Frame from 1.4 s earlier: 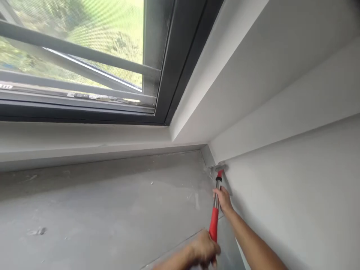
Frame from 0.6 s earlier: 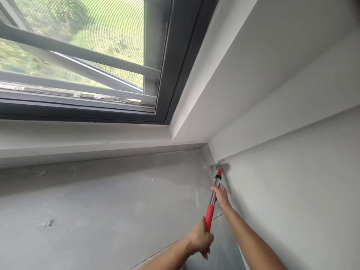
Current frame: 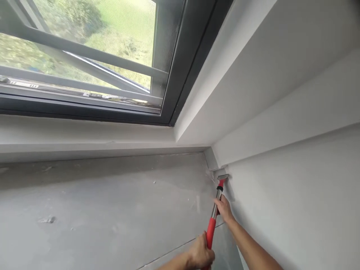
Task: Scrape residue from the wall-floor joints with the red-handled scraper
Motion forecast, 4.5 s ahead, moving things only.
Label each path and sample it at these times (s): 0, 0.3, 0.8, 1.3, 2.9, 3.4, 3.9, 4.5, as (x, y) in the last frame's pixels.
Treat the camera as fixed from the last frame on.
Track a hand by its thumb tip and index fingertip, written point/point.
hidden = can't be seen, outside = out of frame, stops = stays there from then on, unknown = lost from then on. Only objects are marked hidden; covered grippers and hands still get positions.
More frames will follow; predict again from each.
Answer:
red-handled scraper: (214, 214) (213, 210) (211, 202) (215, 218) (216, 226) (222, 252) (233, 268) (231, 264)
left hand: (208, 251)/(209, 237) (207, 244)/(208, 230) (209, 246)/(210, 232) (209, 252)/(209, 238) outside/(211, 262) outside (141, 234)/(141, 233) (117, 234)/(116, 237)
right hand: (213, 194)/(215, 196) (212, 189)/(214, 191) (214, 190)/(215, 192) (215, 193)/(216, 195) (217, 210)/(218, 209) (223, 225)/(223, 227) (226, 231)/(225, 226) (225, 226)/(224, 221)

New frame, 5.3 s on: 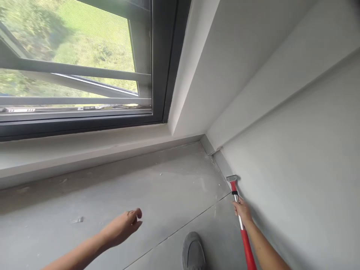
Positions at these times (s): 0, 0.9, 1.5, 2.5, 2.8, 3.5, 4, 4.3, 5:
red-handled scraper: (242, 226) (234, 224) (233, 221) (234, 223) (236, 224) (240, 220) (238, 219) (237, 219) (244, 225)
right hand: (232, 202)/(231, 197) (227, 196)/(226, 197) (227, 195)/(226, 198) (227, 195)/(226, 197) (227, 195)/(227, 198) (230, 193)/(230, 195) (230, 193)/(229, 195) (230, 193)/(229, 195) (232, 195)/(232, 199)

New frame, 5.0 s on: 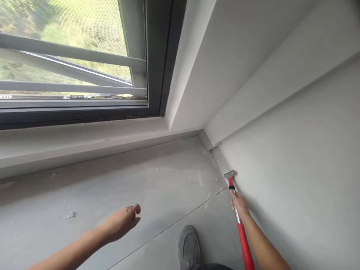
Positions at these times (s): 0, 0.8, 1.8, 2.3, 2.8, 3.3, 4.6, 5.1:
red-handled scraper: (239, 220) (255, 211) (242, 209) (250, 216) (238, 216) (232, 218) (226, 213) (225, 216)
left hand: (138, 216)/(138, 217) (135, 213)/(136, 212) (131, 214)/(133, 213) (134, 215)/(135, 215) (136, 218)/(137, 218) (136, 220)/(137, 219) (139, 221)/(141, 219) (209, 240)/(205, 228)
right hand: (229, 191)/(228, 194) (236, 185)/(237, 190) (230, 185)/(232, 191) (235, 186)/(236, 192) (230, 188)/(229, 195) (229, 191)/(228, 200) (226, 190)/(225, 199) unknown

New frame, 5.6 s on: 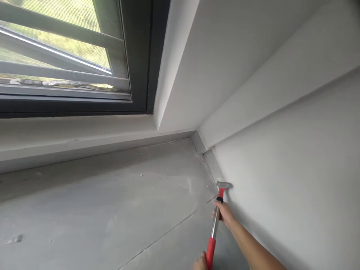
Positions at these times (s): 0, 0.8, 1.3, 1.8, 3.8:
red-handled scraper: (214, 232) (213, 225) (218, 230) (216, 237) (217, 238)
left hand: (212, 267)/(212, 254) outside/(212, 260) outside/(214, 263) outside/(214, 265) outside

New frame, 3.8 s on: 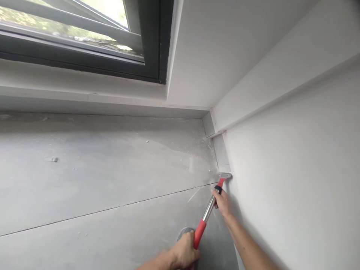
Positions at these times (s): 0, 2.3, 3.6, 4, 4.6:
red-handled scraper: (205, 218) (208, 239) (205, 226) (199, 212) (212, 216)
right hand: (212, 188)/(215, 194) (215, 212)/(219, 218) (214, 197)/(216, 201) (204, 183)/(205, 187) (203, 200)/(204, 202)

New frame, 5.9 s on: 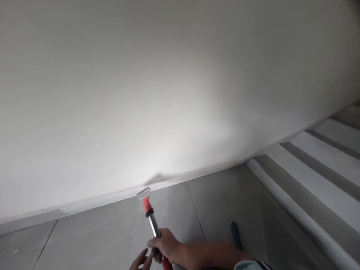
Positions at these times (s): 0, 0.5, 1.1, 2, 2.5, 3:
red-handled scraper: (159, 244) (177, 239) (214, 196) (212, 204) (206, 205) (192, 211)
right hand: (150, 245)/(153, 245) (163, 230)/(168, 233) (204, 192)/(204, 193) (197, 196)/(197, 196) (191, 198)/(192, 197) (178, 202)/(180, 202)

